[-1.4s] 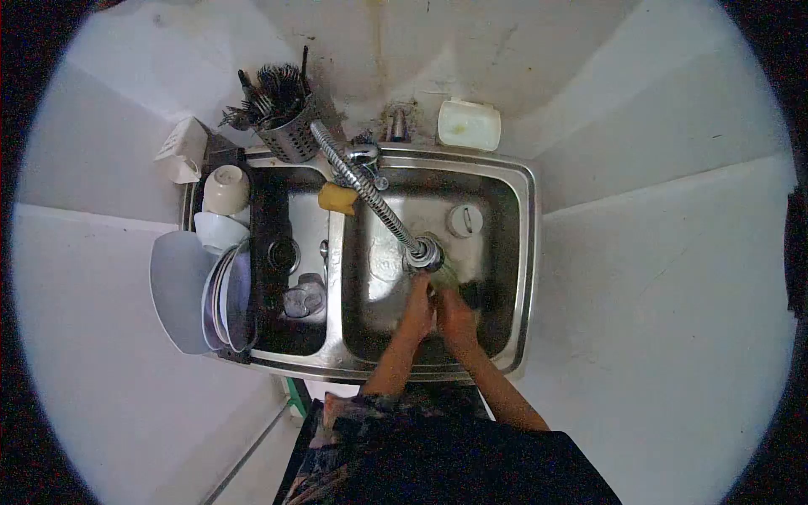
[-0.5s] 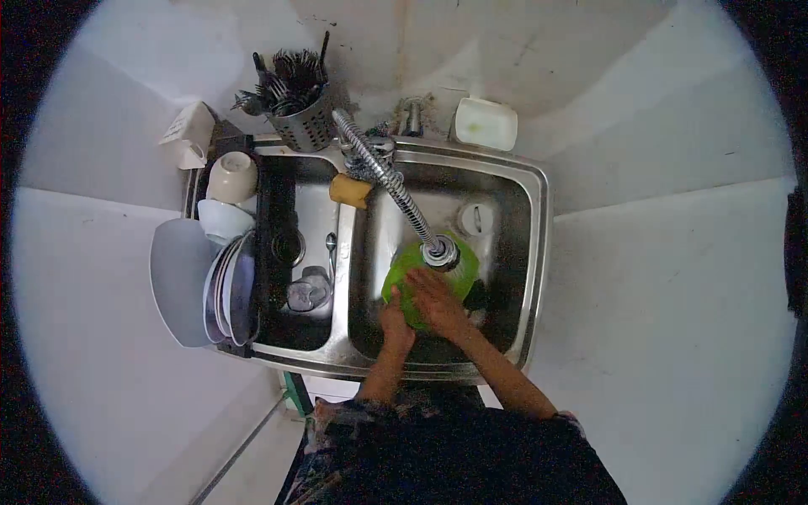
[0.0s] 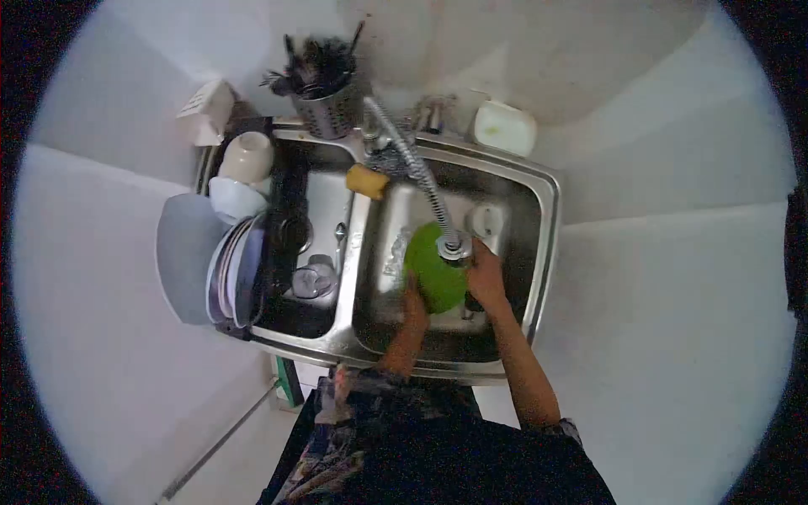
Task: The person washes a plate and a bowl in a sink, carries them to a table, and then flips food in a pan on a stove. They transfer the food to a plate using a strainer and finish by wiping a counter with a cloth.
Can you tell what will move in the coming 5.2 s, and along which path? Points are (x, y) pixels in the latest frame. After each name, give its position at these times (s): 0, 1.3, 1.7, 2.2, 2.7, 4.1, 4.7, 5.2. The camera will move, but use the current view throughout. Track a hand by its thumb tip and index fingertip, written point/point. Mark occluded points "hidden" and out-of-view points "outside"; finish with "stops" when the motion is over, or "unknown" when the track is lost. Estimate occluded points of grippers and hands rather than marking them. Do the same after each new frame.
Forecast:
green plastic plate: (436, 268) (451, 301) (329, 321) (253, 294) (249, 281) stops
white blender blade base: (486, 221) (486, 221) (486, 221) (486, 221) (486, 221) (410, 294) stops
green and yellow scouring sponge: (472, 303) (472, 303) hidden hidden hidden (457, 298) (417, 303) (450, 309)
left hand: (412, 268)/(423, 271) (401, 287)/(398, 274) (291, 348)/(280, 340) (217, 332)/(198, 319) (288, 338)/(277, 321) (387, 278)/(411, 275) (388, 279)/(402, 272) (416, 292)/(403, 270)
right hand: (462, 254)/(468, 235) (488, 329)/(483, 313) (366, 352)/(333, 351) (246, 299)/(230, 293) (467, 273)/(468, 259) (460, 298)/(458, 287) (422, 312)/(421, 304) (447, 306)/(448, 295)

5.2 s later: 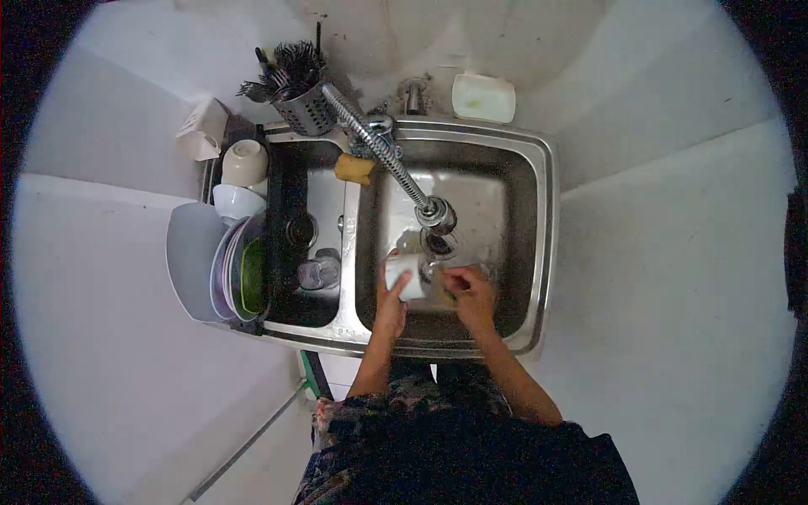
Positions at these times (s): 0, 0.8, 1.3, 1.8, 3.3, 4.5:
white blender blade base: (405, 276) (407, 275) (408, 261) (392, 260) (447, 249) (416, 279)
green and yellow scouring sponge: (448, 284) (425, 288) (432, 289) hidden (480, 277) (484, 281)
left hand: (408, 269)/(397, 250) (423, 286)/(396, 246) (378, 249)/(396, 239) (396, 255)/(392, 247) (450, 240)/(442, 233) (408, 264)/(411, 263)
right hand: (443, 280)/(443, 269) (423, 274)/(421, 269) (429, 272)/(427, 267) (404, 270)/(406, 257) (483, 267)/(488, 262) (484, 269)/(485, 267)

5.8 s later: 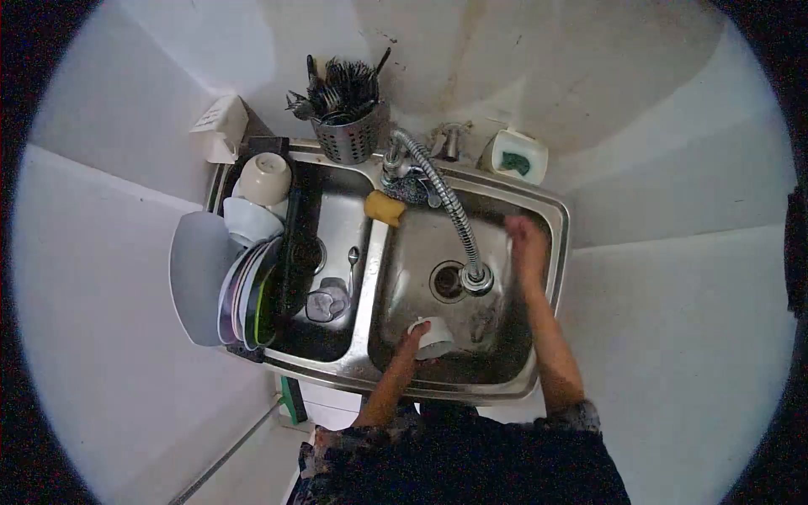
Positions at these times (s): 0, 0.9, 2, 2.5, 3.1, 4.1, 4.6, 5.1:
white blender blade base: (432, 337) (425, 337) (417, 341) (447, 337) (424, 351) (322, 369) (318, 381) (255, 410)
clear plastic blender cup: (327, 302) (327, 302) (327, 302) (327, 302) (327, 302) (345, 313) (344, 340) (283, 367)
left hand: (426, 322)/(429, 323) (424, 324)/(411, 317) (411, 331)/(424, 304) (465, 329)/(433, 307) (421, 337)/(415, 330) (308, 373)/(325, 335) (300, 398)/(322, 355) (233, 423)/(261, 372)
right hand: (512, 219)/(508, 220) (520, 251)/(520, 246) (603, 268)/(596, 262) (500, 301)/(503, 302) (458, 323)/(458, 317) (348, 335)/(359, 277) (352, 346)/(363, 301) (350, 271)/(353, 266)

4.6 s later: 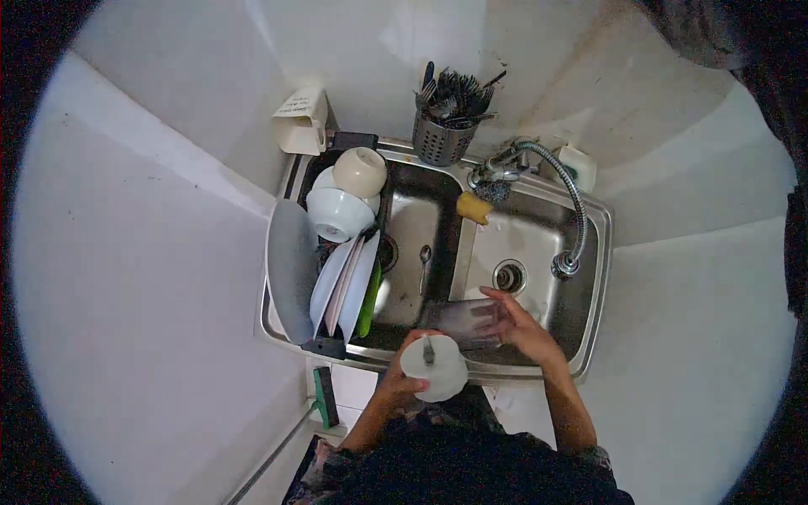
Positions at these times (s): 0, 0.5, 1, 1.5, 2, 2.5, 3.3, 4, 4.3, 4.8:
white blender blade base: (433, 366) (374, 404) (391, 383) (491, 350) outside outside outside outside outside outside
clear plastic blender cup: (462, 323) (405, 355) (474, 348) (530, 352) outside outside outside outside outside outside
metal spoon: (424, 264) (426, 255) (487, 260) (593, 372) outside outside outside outside outside outside
left hand: (418, 385)/(433, 342) (355, 421)/(370, 364) (382, 356)/(419, 328) (487, 334)/(504, 321) outside outside outside outside outside outside
right hand: (485, 324)/(484, 286) (418, 269)/(419, 264) (487, 282)/(489, 262) (581, 377)/(575, 369) outside outside outside outside outside outside

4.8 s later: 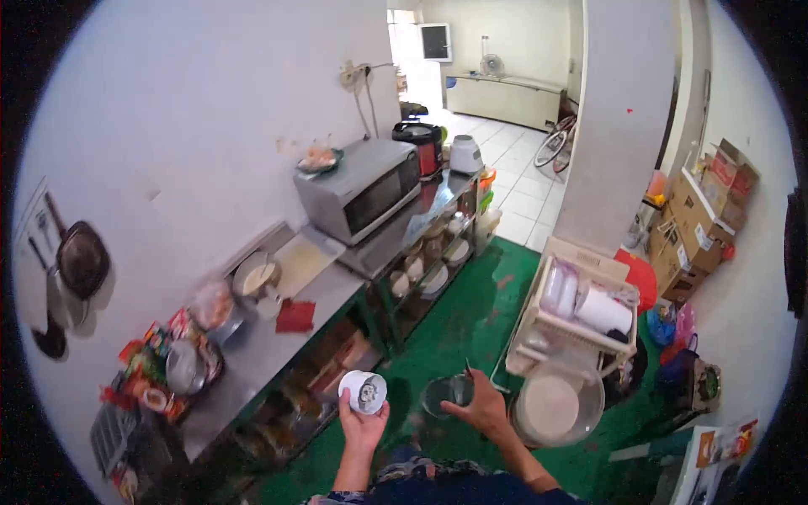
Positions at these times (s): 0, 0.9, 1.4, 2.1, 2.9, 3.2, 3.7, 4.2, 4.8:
white blender blade base: (364, 391) (452, 182) (506, 153) (551, 133) (594, 140) (605, 147) (602, 142) (607, 148) (616, 154)
clear plastic blender cup: (448, 395) (490, 170) (523, 143) (576, 147) (608, 160) (611, 153) (610, 156) (614, 132) (621, 139)
metal spoon: (468, 367) (507, 161) (535, 140) (584, 147) (617, 161) (618, 156) (617, 157) (621, 131) (625, 137)
left hand: (345, 388)/(360, 380) (450, 177)/(449, 179) (508, 148)/(502, 147) (554, 131)/(551, 131) (596, 137)/(594, 138) (605, 144)/(608, 145) (606, 139)/(602, 140) (607, 148)/(606, 143) (615, 153)/(616, 148)
right hand: (447, 401)/(472, 368) (489, 170)/(504, 166) (521, 140)/(534, 144) (575, 144)/(586, 149) (607, 157)/(617, 163) (608, 151)/(618, 159) (608, 153)/(617, 160) (612, 130)/(619, 134) (620, 139)/(625, 138)

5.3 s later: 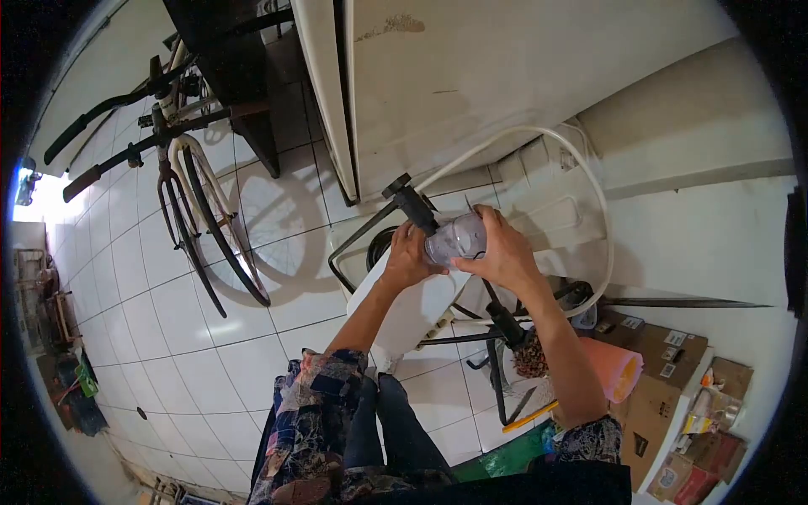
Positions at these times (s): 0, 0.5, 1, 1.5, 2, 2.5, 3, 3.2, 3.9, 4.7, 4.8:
clear plastic blender cup: (456, 240) (503, 239) (496, 255) (468, 286) (410, 292) (399, 285) (399, 281) (399, 284) (404, 308) (410, 303) (410, 299)
metal spoon: (470, 206) (541, 209) (528, 223) (481, 258) (437, 268) (461, 214) (438, 203) (440, 212) (443, 243) hidden hidden
left hand: (441, 270)/(433, 217) (451, 272)/(418, 238) (437, 257)/(415, 215) (418, 260)/(411, 215) (407, 317)/(373, 275) (421, 301)/(376, 264) (424, 297)/(380, 262) (420, 299)/(379, 264) (421, 322)/(386, 287) (426, 318)/(388, 282) (427, 314)/(388, 277)
right hand: (460, 257)/(483, 204) (502, 255)/(535, 214) (495, 270)/(528, 226) (462, 303)/(489, 252) (393, 300)/(442, 272) (453, 216)/(465, 214) (436, 214)/(447, 204) (428, 224)/(447, 212) (439, 238)/(463, 230) (423, 249)/(453, 211) (428, 238)/(459, 209)

